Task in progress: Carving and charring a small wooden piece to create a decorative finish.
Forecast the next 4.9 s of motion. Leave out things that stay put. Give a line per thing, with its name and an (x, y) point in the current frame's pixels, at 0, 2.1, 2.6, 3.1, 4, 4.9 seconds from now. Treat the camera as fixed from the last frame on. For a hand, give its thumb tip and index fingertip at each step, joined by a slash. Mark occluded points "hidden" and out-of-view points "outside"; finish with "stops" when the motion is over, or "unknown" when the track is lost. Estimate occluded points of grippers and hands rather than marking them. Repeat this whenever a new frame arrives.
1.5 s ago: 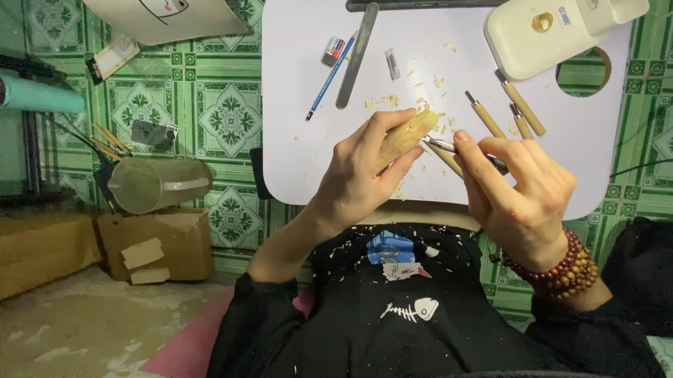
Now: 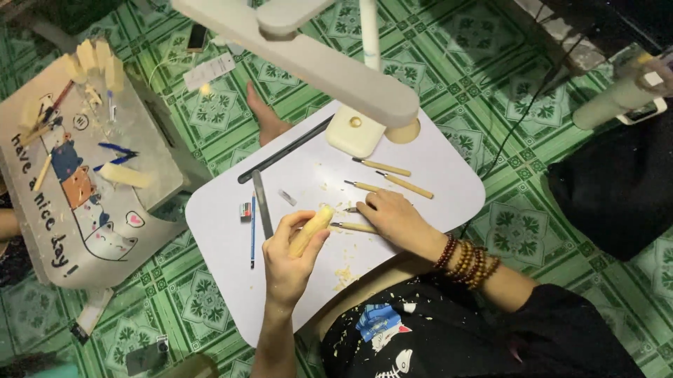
carved pale wooden piece: (310, 231) outside outside outside outside (219, 270)
black-handled carving knife: (368, 212) (382, 227) stops
lighter with green top: hidden hidden hidden hidden (445, 100) (402, 231)
left hand: (326, 231)/(313, 216) outside outside outside outside (206, 274)/(198, 241)
right hand: (367, 210)/(361, 205) outside outside (419, 42)/(422, 32) (447, 99)/(448, 88) (393, 241)/(387, 234)

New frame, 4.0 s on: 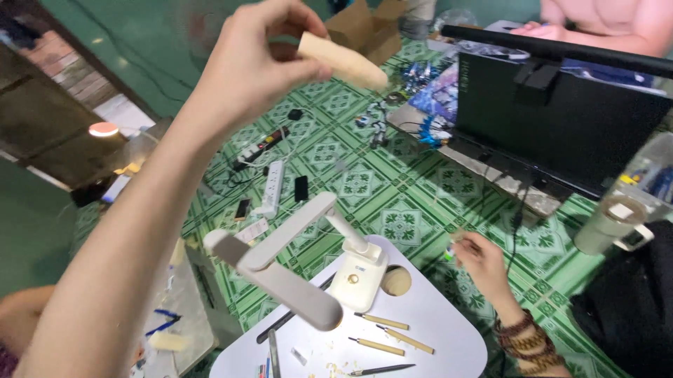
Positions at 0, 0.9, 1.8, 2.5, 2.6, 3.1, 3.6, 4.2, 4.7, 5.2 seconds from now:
carved pale wooden piece: (343, 62) outside outside outside outside outside outside outside stops
lighter with green top: (452, 250) outside outside outside outside outside outside outside outside outside
left hand: (319, 76)/(319, 39) outside outside outside outside outside outside outside stops
right hand: (454, 249)/(451, 238) outside outside outside outside outside outside outside outside outside

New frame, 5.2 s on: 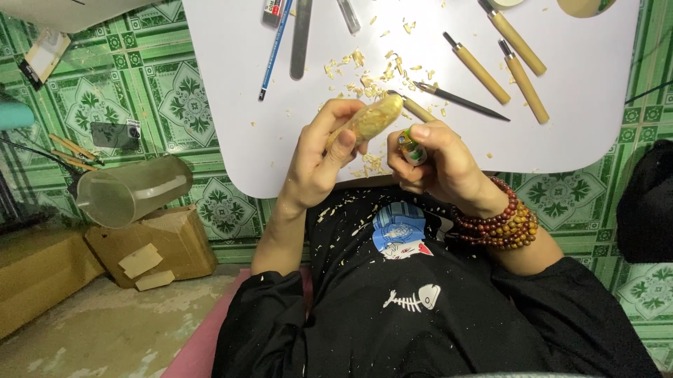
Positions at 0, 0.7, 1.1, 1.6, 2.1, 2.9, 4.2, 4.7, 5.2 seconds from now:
carved pale wooden piece: (368, 122) (377, 153) (388, 156) (376, 133) (379, 132) (372, 128) (371, 141) (381, 150) (375, 149)
lighter with green top: (411, 147) (422, 145) (422, 143) (422, 141) (421, 141) (419, 142) (441, 133) (447, 144) (449, 142)
left hand: (351, 129)/(374, 112) (407, 161)/(401, 148) (403, 164)/(399, 151) (374, 148)/(379, 124) (369, 148)/(387, 127) (341, 121)/(366, 120) (338, 132)/(366, 135) (348, 144)/(371, 142) (344, 144)/(365, 139)
right hand: (418, 131)/(411, 177) (443, 130)/(412, 127) (449, 139)/(402, 154) (431, 124)/(417, 163) (426, 122)/(417, 161) (424, 115)/(412, 159) (415, 138)/(444, 114) (423, 134)/(454, 125) (424, 150)/(420, 121)

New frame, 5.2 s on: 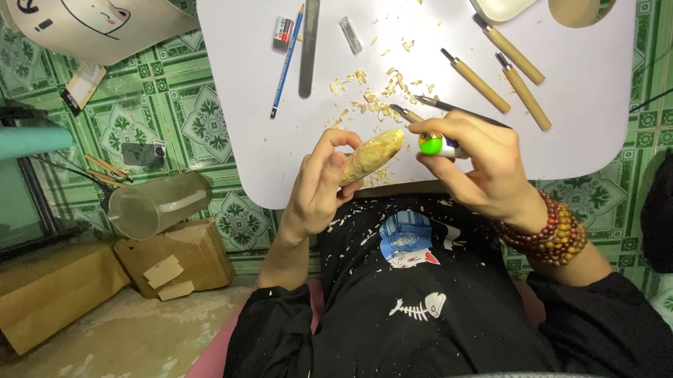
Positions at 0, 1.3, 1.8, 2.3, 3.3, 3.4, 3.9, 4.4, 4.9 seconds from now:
carved pale wooden piece: (370, 156) (375, 176) (352, 142) (368, 141) (363, 137) (365, 136) (368, 138) stops
lighter with green top: (442, 147) (432, 173) (431, 145) (423, 152) (423, 157) (418, 158) (412, 155) (415, 157) (421, 155)
left hand: (339, 153)/(362, 148) (348, 181)/(365, 157) (312, 153)/(331, 131) (343, 157)/(359, 123) (335, 163)/(357, 118) (338, 163)/(359, 118) (342, 162)/(359, 119) (346, 161)/(360, 119) (347, 161)/(362, 120)
right hand: (419, 156)/(412, 129) (427, 183)/(409, 199) (456, 135)/(408, 165) (432, 137)/(424, 174) (432, 149)/(421, 184) (430, 146)/(417, 187) (421, 149)/(397, 178) (427, 150)/(401, 174) (436, 148)/(404, 177)

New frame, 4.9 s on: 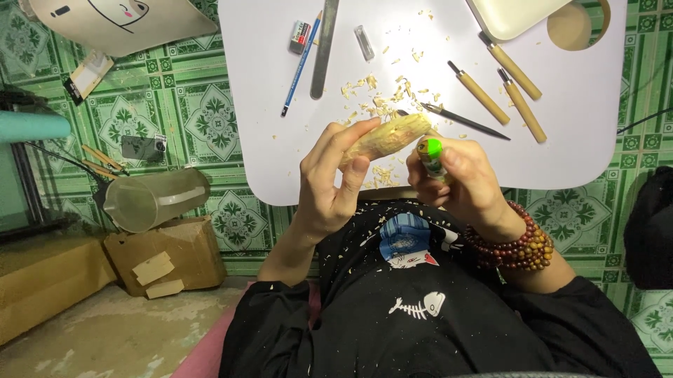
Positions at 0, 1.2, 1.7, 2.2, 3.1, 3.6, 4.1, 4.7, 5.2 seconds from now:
carved pale wooden piece: (387, 139) (392, 142) (398, 146) (401, 145) (400, 140) (400, 142) (392, 141) stops
lighter with green top: (431, 156) (442, 163) (444, 163) (447, 164) (437, 170) (453, 157) (441, 170) stops
left hand: (363, 157)/(378, 118) (371, 162)/(381, 122) (376, 166)/(382, 126) (378, 164)/(382, 130) (379, 159)/(381, 125) (383, 161)/(380, 121) (373, 156)/(366, 125) (365, 158)/(362, 132) (367, 157)/(362, 131)
right hand: (446, 150)/(413, 178) (453, 147)/(440, 192) (457, 149)/(444, 190) (461, 145)/(449, 186) (448, 148)/(437, 189) (467, 132)/(450, 180) (450, 147)/(442, 190) stops

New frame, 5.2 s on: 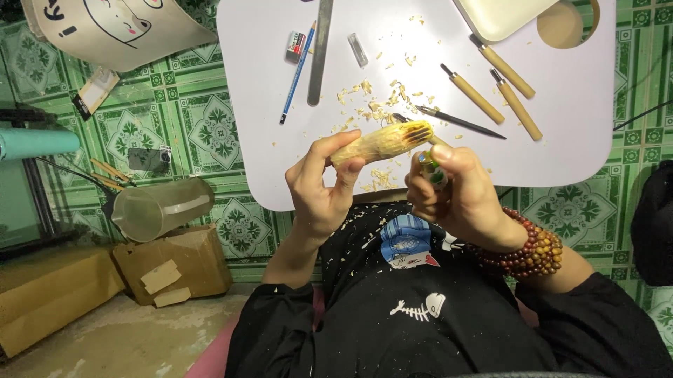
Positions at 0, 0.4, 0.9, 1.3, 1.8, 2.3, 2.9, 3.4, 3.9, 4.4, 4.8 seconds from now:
carved pale wooden piece: (383, 144) (382, 143) (382, 140) (380, 137) (378, 129) (373, 121) (379, 117) (352, 140) (338, 161) (346, 163) (346, 160)
lighter with green top: (432, 169) (437, 166) (436, 164) (429, 163) (446, 123) (451, 122) (450, 121) (430, 158) (410, 191) (411, 197) (419, 182)
left hand: (358, 160)/(354, 135) (362, 160)/(353, 133) (364, 157)/(355, 132) (354, 149)/(360, 134) (341, 129)/(374, 141) (330, 113)/(377, 140) (372, 134)/(359, 109) (331, 125)/(350, 117) (328, 132)/(346, 139) (336, 132)/(353, 142) (333, 128)/(353, 140)
right hand: (442, 143)/(434, 189) (447, 138)/(437, 185) (446, 132)/(435, 181) (444, 144)/(411, 183) (450, 131)/(428, 126) (439, 126)/(432, 110) (457, 121)/(436, 118) (437, 150)/(416, 142) (414, 188)/(403, 168) (416, 193)/(406, 168) (426, 173)/(415, 164)

